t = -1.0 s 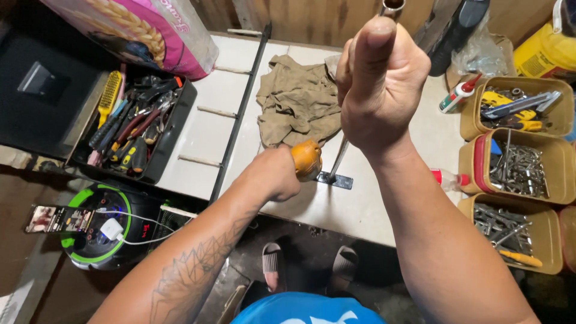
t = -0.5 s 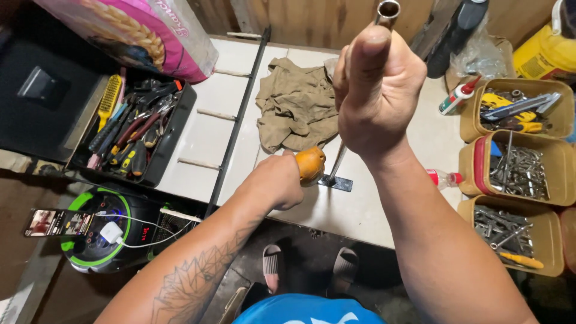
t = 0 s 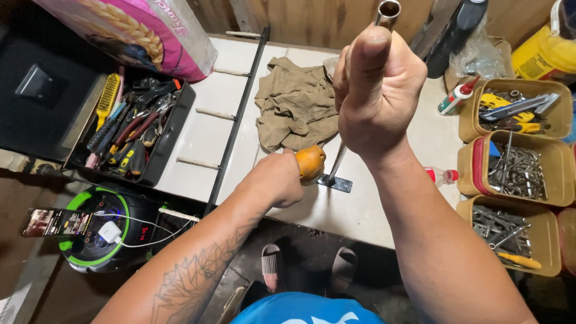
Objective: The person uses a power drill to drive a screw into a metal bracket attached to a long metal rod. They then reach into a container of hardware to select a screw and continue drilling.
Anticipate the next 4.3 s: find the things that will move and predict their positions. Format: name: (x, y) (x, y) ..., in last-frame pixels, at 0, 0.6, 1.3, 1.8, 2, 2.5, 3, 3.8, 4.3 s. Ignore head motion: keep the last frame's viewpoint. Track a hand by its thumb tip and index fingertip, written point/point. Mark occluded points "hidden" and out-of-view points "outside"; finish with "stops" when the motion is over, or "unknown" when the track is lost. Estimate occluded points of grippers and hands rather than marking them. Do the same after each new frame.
orange power drill: (309, 164) (311, 169) (310, 169) (310, 167) (308, 163) (313, 148) (319, 149) stops
long metal rod with bracket: (342, 151) (344, 151) (344, 150) (346, 150) (347, 148) (347, 144) (349, 142) (371, 98) (373, 97)
left hand: (295, 189)/(288, 169) (288, 195)/(290, 171) (286, 195)/(289, 173) (289, 190)/(290, 169) (289, 184)/(287, 165) (298, 166)/(297, 162) (300, 170)/(300, 158) (309, 168)/(305, 161) (305, 166)/(301, 158)
right hand: (371, 40)/(356, 86) (372, 39)/(354, 84) (372, 40)/(357, 83) (373, 40)/(354, 86) (372, 41)/(354, 85) (372, 39)/(350, 88) (370, 44)/(353, 90) (332, 135)/(318, 131) (331, 134)/(317, 131)

